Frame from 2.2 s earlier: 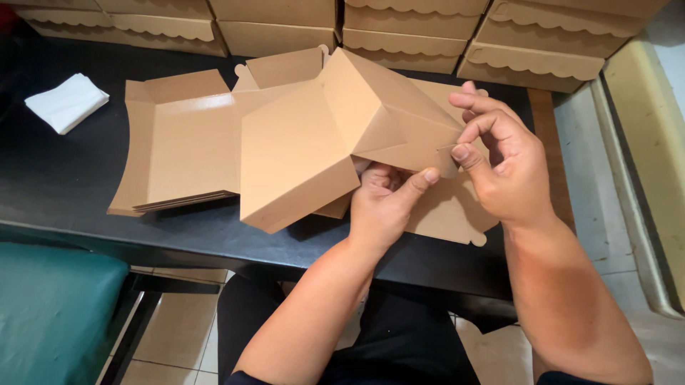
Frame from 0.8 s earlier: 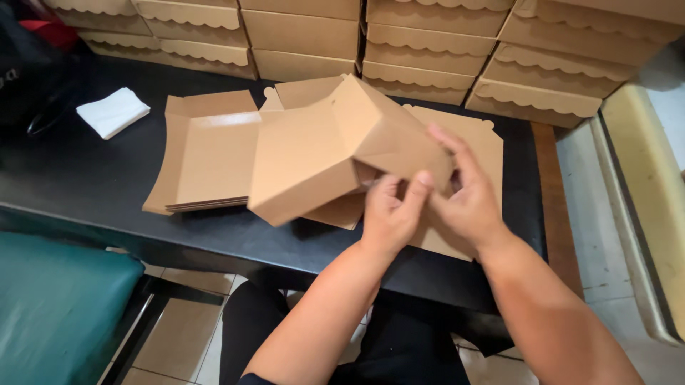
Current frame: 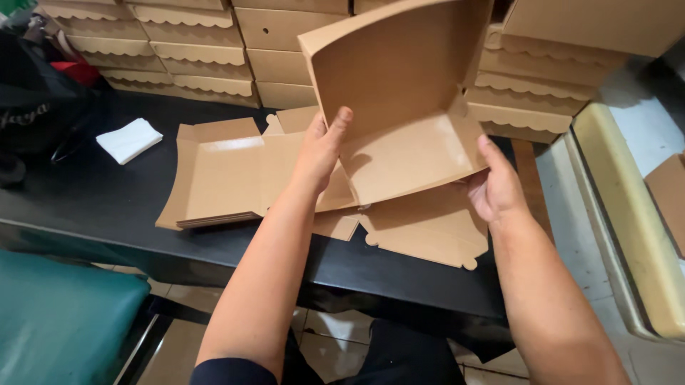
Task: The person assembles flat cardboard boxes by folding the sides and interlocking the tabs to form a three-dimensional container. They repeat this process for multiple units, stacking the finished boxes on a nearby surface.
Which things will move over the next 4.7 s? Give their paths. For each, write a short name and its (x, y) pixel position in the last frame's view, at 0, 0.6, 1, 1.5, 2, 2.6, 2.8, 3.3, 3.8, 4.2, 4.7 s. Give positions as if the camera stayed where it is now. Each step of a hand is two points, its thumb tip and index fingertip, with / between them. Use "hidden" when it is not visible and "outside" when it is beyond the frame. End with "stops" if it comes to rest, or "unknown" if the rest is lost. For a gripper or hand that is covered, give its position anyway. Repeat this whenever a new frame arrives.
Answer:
kraft cardboard clamshell box: (396, 112) (412, 157) (417, 173) (415, 165) (411, 164) (412, 168) (410, 165) (412, 159) (417, 159) stops
left hand: (345, 108)/(348, 101) (340, 120)/(358, 125) (356, 126)/(366, 136) (345, 126)/(354, 130) (343, 126)/(351, 128) (343, 127)/(352, 129) (340, 126)/(350, 130) (357, 148)/(348, 123) (374, 160)/(357, 124) (375, 156)/(361, 127) (372, 152)/(362, 128)
right hand: (484, 139)/(461, 135) (496, 138)/(482, 131) (502, 136)/(498, 119) (471, 154)/(456, 145) (460, 159)/(449, 153) (457, 166)/(447, 155) (454, 167)/(447, 149) (451, 160)/(451, 145) stops

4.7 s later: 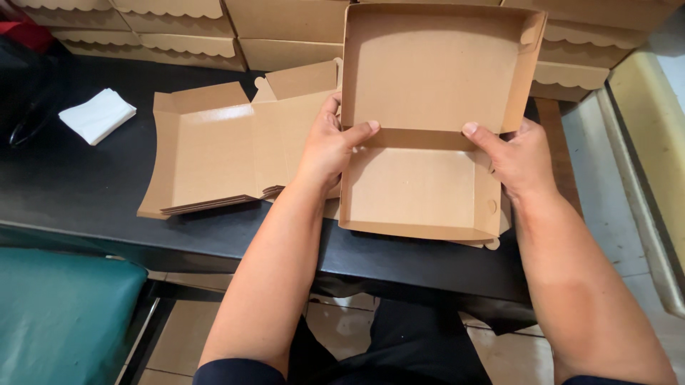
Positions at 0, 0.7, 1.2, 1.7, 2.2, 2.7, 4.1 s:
kraft cardboard clamshell box: (428, 128) (431, 118) (437, 108) (442, 124) (444, 121) (445, 128) (412, 110)
left hand: (375, 124)/(362, 96) (348, 98)/(359, 78) (359, 112)/(348, 94) (345, 117)/(348, 99) (344, 99)/(349, 99) (332, 90)/(355, 94) (353, 103)/(336, 84)
right hand: (469, 128)/(471, 113) (523, 112)/(508, 102) (495, 127)/(490, 113) (488, 139)/(489, 109) (525, 108)/(514, 90) (509, 150)/(500, 100) (455, 169)/(453, 115)

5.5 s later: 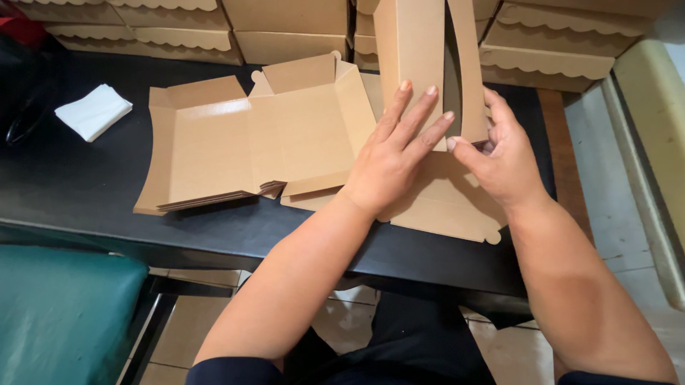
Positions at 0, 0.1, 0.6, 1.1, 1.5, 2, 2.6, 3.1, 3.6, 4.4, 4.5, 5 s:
kraft cardboard clamshell box: (430, 70) (429, 70) (426, 72) (422, 72) (423, 71) (424, 71) (423, 82) (451, 99) (454, 100) (413, 87) (428, 87) (452, 107)
left hand: (420, 144)/(451, 115) (424, 147)/(451, 115) (427, 141)/(448, 114) (426, 143)/(449, 117) (429, 145)/(446, 118) (421, 150)/(415, 88) (403, 129)/(372, 84) (429, 163)/(405, 96) (420, 165)/(413, 87) (393, 114)/(360, 83) (386, 109)/(347, 83) (382, 113)/(364, 79)
right hand: (450, 142)/(466, 86) (452, 141)/(466, 84) (452, 137)/(463, 88) (453, 135)/(462, 90) (447, 143)/(458, 95) (445, 141)/(458, 91) (450, 145)/(461, 81) (477, 136)/(484, 80) (445, 148)/(483, 75) (459, 130)/(456, 102) (465, 127)/(470, 92) (531, 92)/(551, 50)

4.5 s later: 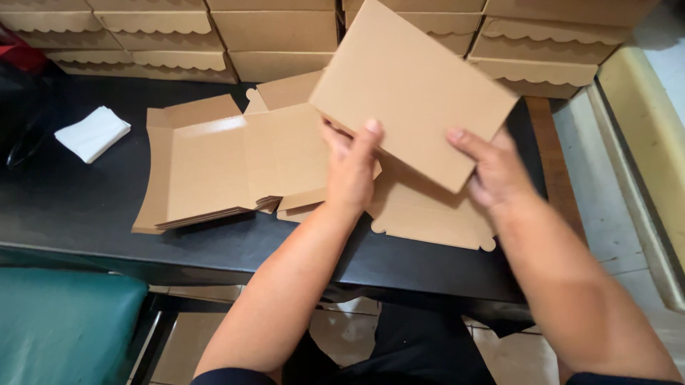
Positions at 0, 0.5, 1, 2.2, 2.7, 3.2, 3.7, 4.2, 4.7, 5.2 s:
kraft cardboard clamshell box: (412, 96) (437, 114) (400, 90) hidden outside outside outside outside hidden hidden
kraft cardboard box blank with tabs: (250, 155) (250, 155) (250, 155) (250, 155) (250, 155) (250, 155) (250, 155) (250, 155) (250, 155) (213, 151)
stack of creased cardboard box blanks: (225, 207) (225, 207) (225, 207) (225, 207) (225, 207) (225, 207) (225, 207) (225, 207) (225, 207) (193, 203)
left hand: (372, 120)/(334, 95) (369, 124)/(351, 91) (338, 112)/(313, 93) (426, 175)/(422, 121) (440, 192)/(443, 140) (442, 198)/(446, 146) (441, 199)/(445, 150) (450, 200)/(459, 150) (390, 138)/(384, 119) (329, 130)/(330, 116)
right hand: (450, 134)/(454, 99) (511, 98)/(530, 56) (466, 119)/(482, 84) unknown

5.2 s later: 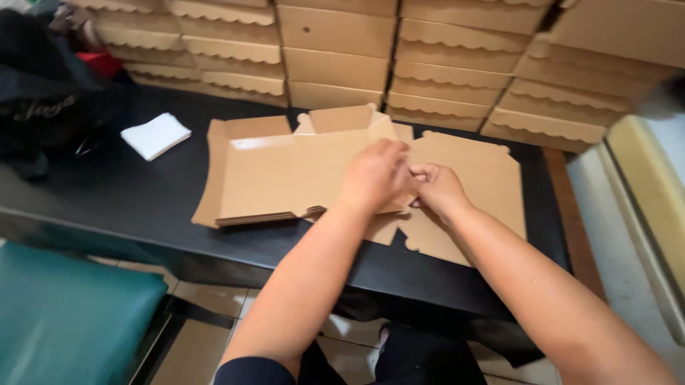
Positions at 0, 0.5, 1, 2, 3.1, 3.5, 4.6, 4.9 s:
kraft cardboard box blank with tabs: (300, 169) (371, 173) (370, 173) (376, 181) (367, 156) (367, 155) (415, 136) (426, 155)
stack of creased cardboard box blanks: (284, 210) (332, 203) (388, 155) stops
left hand: (400, 163)/(403, 151) (410, 165)/(412, 156) (380, 142)/(383, 134) (381, 145)/(384, 137) (390, 149)/(385, 151) (387, 158)/(384, 160) (309, 86)/(360, 87) (376, 96)/(394, 104)
right hand: (407, 181)/(404, 177) (468, 192)/(478, 176) (401, 246)/(384, 226) (420, 209)/(408, 200) (531, 117)/(505, 120) (467, 153)/(452, 141) (555, 119)/(520, 104) (528, 133)/(492, 130)

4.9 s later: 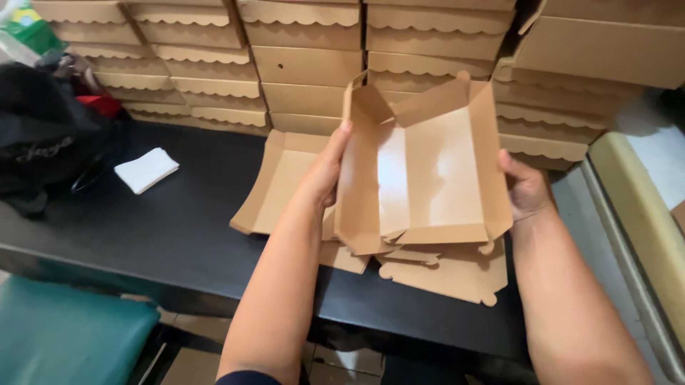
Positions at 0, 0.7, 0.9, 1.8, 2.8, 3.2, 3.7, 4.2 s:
kraft cardboard box blank with tabs: (412, 171) (426, 164) (410, 188) (389, 121) (358, 140) (369, 139) (378, 113) (389, 112)
left hand: (345, 122)/(368, 127) (328, 142)/(336, 130) (309, 140)/(328, 133) (377, 168)/(375, 158) (390, 164)/(396, 146) (422, 185)/(416, 159) (424, 174)/(412, 146) (425, 180)/(419, 143)
right hand: (505, 150)/(470, 147) (524, 152)/(496, 139) (508, 171)/(479, 146) (445, 184)/(484, 132) (422, 213)/(431, 188) (441, 192)/(455, 182) (447, 196)/(457, 179) (452, 183)/(460, 189)

